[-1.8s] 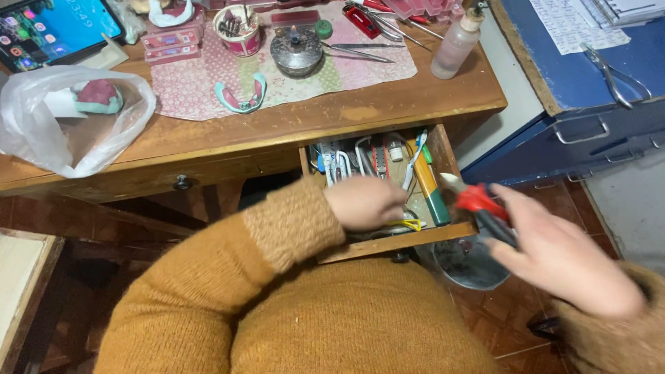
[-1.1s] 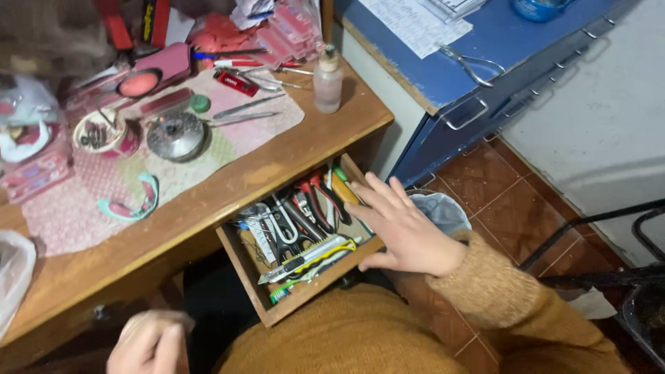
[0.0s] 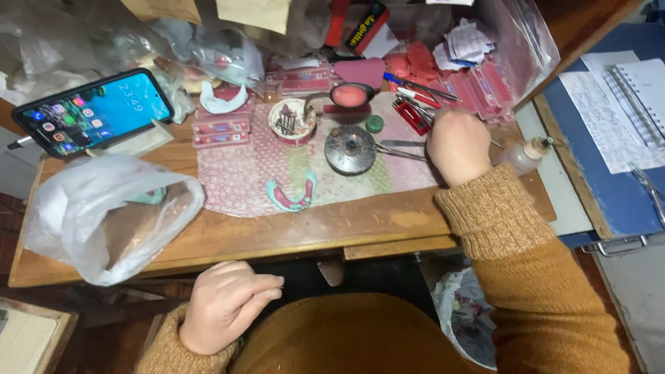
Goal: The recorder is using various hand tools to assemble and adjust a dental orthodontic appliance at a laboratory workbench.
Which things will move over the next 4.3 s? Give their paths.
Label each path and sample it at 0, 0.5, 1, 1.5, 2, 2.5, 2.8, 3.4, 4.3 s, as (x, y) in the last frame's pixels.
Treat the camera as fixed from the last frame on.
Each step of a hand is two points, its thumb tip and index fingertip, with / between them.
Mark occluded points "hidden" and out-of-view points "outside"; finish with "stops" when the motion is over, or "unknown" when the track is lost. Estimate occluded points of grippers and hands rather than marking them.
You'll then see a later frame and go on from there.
small steel pliers: (418, 108) (424, 91) (421, 165) (352, 212) (361, 214) (327, 238) (332, 244) (341, 255) (336, 255)
short thin wire: hidden hidden hidden (313, 236) (323, 242) (313, 240) (316, 241) (330, 253) (336, 245)
left hand: (277, 294)/(273, 283) (246, 276)/(245, 265) (276, 245)/(270, 238) (289, 251)/(294, 237) (313, 255)/(304, 240) (293, 246)/(285, 245) (297, 254)/(289, 253) (312, 271)/(307, 268) (315, 269)/(310, 260)
right hand: (437, 126)/(442, 127) (436, 123)/(443, 124) (413, 209)/(409, 241) (330, 242)/(324, 234) (339, 237)/(339, 234) (331, 254)/(307, 237) (333, 257)/(312, 249) (337, 255)/(323, 251) (321, 254)/(322, 245)

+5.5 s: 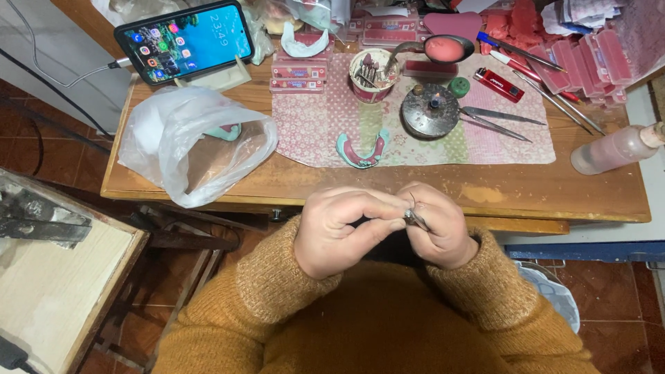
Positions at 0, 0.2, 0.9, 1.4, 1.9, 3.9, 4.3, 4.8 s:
small steel pliers: (415, 218) (428, 211) (513, 165) (514, 160) (507, 162) (516, 160) stops
teal dental model with pink wax: (362, 151) (362, 151) (362, 151) (362, 151) (362, 151) (362, 151) (361, 148) (371, 134)
plastic torch bottle with nozzle: (614, 150) (614, 150) (614, 150) (614, 150) (614, 150) (614, 150) (652, 137) (544, 157)
short thin wire: (412, 203) (391, 196) (361, 162) hidden hidden hidden hidden hidden
left hand: (394, 224)/(396, 215) (367, 206)/(374, 197) (356, 164)/(361, 153) (349, 146)/(353, 139) (322, 129)/(324, 126) (304, 139)/(311, 117) (372, 171)/(336, 130) (373, 156)/(343, 105)
right hand: (402, 212)/(396, 212) (421, 215)/(409, 206) (517, 181)/(515, 173) (508, 175)/(519, 171) (518, 178)/(530, 169) (610, 163)/(621, 153) (577, 152)/(626, 134) (508, 166)/(508, 138)

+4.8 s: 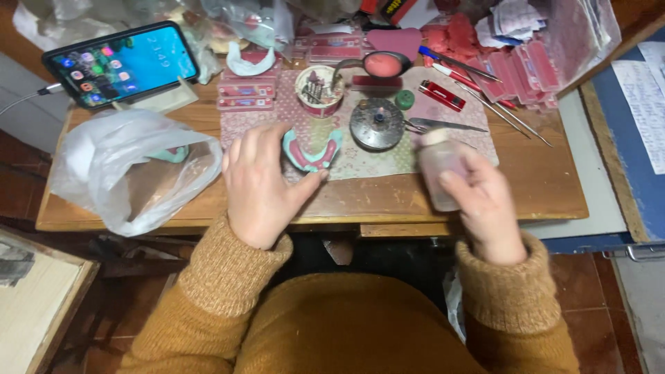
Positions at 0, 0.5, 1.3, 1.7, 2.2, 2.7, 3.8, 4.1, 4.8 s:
teal dental model with pink wax: (312, 153) (316, 142) (324, 143) (327, 143) (330, 144) (328, 146) (329, 182) stops
plastic torch bottle with nozzle: (443, 169) (398, 158) (363, 180) (349, 183) (350, 185) (361, 184) (565, 155) (526, 160) (526, 160)
round metal alcohol burner: (376, 124) (376, 124) (376, 124) (376, 124) (376, 124) (376, 124) (376, 124) (376, 124) (374, 108)
left hand: (319, 174)/(283, 126) (317, 164)/(284, 108) (320, 169)/(291, 114) (320, 166)/(296, 117) (317, 167)/(300, 119) (316, 169)/(295, 121) (339, 176)/(309, 116) (329, 104)/(330, 45) (323, 123)/(323, 76)
right hand: (445, 174)/(444, 148) (411, 150)/(411, 144) (352, 201)/(368, 159) (340, 204)/(352, 164) (341, 204)/(351, 167) (350, 200)/(361, 167) (561, 165)/(607, 155) (389, 176)/(392, 159) (377, 160)/(381, 134)

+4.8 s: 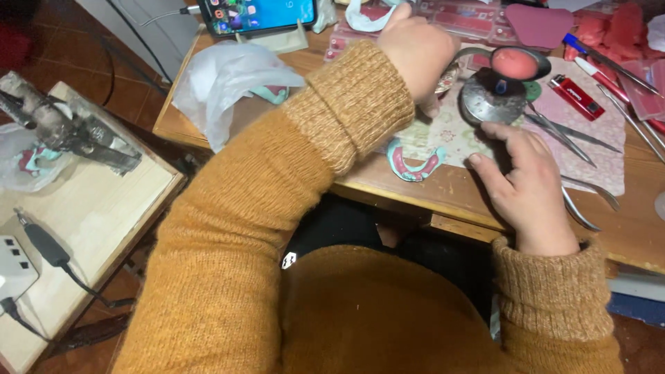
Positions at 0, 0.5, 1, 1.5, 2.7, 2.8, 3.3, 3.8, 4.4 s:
teal dental model with pink wax: (415, 163) (415, 163) (415, 163) (415, 163) (405, 182) (405, 182) (409, 181) (414, 182) (421, 177)
short thin wire: hidden hidden (364, 188) (421, 187) (416, 176) (416, 176) (410, 168) (412, 172) (417, 173)
left hand: (424, 104)/(440, 51) (350, 128)/(354, 122) (352, 204)/(355, 193) (402, 189)/(404, 184) (405, 189)/(406, 161) (405, 189)/(404, 166) (402, 188)/(405, 172) (401, 188)/(404, 180) (403, 191)/(401, 189)
right hand: (472, 159)/(488, 131) (491, 162)/(494, 162) (492, 168)/(495, 164) (439, 192)/(431, 178) (426, 180)/(423, 174) (426, 180)/(422, 175) (430, 178)/(425, 172) (434, 184)/(423, 178) (432, 183)/(424, 179)

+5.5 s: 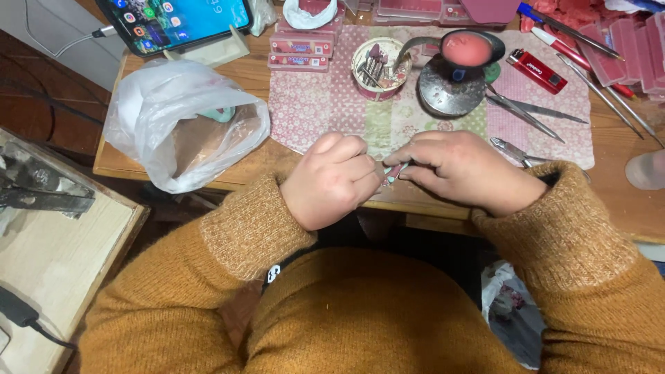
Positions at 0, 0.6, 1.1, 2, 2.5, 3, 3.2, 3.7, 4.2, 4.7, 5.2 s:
teal dental model with pink wax: (391, 172) (390, 169) (389, 157) (382, 152) (379, 154) (382, 155) stops
thin metal wax carver: (601, 96) (601, 96) (601, 96) (579, 87) (562, 140) (531, 123) (534, 125) (533, 129) stops
left hand: (371, 187)/(372, 182) (362, 189)/(384, 140) (376, 184)/(404, 120) (383, 177)/(390, 113) (376, 176)/(397, 122) (372, 179)/(398, 126) (373, 179)/(401, 126) stops
right hand: (404, 177)/(394, 164) (637, 140)/(664, 148) (594, 132)/(600, 128) (596, 121)/(595, 105) (548, 128)/(538, 120) (539, 107)/(514, 100) (541, 108)/(514, 101) (543, 109)/(512, 97) (536, 114)/(513, 101) stops

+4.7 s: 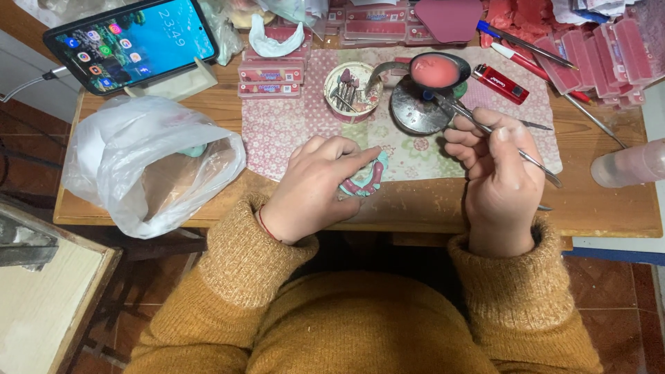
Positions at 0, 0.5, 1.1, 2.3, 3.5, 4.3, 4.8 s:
thin metal wax carver: (502, 141) (502, 142) (502, 142) (446, 213) (499, 146) (437, 233) (449, 229)
left hand: (353, 203)/(380, 150) (354, 204)/(379, 150) (354, 203)/(379, 150) (352, 202)/(380, 150) (361, 204)/(373, 145) (357, 203)/(369, 140) (356, 200)/(367, 140)
right hand: (505, 128)/(483, 114) (505, 129)/(483, 115) (504, 130)/(484, 115) (428, 201)/(416, 196) (488, 132)/(471, 118) (422, 223)/(409, 214) (439, 214)/(425, 209)

